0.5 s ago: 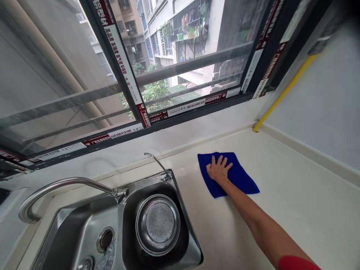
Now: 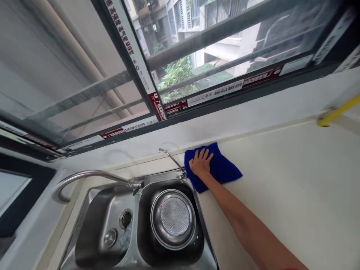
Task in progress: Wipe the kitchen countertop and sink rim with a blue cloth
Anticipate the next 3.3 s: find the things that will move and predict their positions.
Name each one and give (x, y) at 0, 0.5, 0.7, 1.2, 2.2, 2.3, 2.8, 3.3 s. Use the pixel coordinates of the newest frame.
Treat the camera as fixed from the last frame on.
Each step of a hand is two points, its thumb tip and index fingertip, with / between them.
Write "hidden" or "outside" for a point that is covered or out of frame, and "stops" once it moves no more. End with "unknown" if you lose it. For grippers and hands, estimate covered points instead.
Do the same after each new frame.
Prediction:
blue cloth: (210, 167) (221, 184) (224, 202) (237, 260) (183, 230) (168, 203) (144, 178) (165, 178)
right hand: (192, 160)/(197, 150) (204, 179)/(204, 167) (204, 195)/(202, 181) (211, 246)/(204, 224) (176, 216)/(177, 211) (165, 195)/(167, 192) (144, 182)/(140, 177) (164, 186)/(160, 181)

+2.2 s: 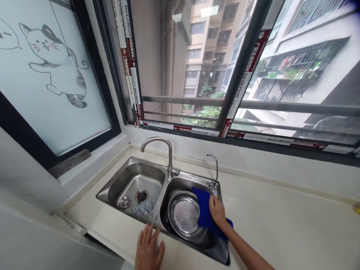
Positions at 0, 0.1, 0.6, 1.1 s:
blue cloth: (210, 211) (204, 188) (181, 167) (196, 177)
right hand: (211, 197)/(207, 199) (207, 179)/(203, 182) (180, 169)/(177, 165) (194, 181)/(191, 177)

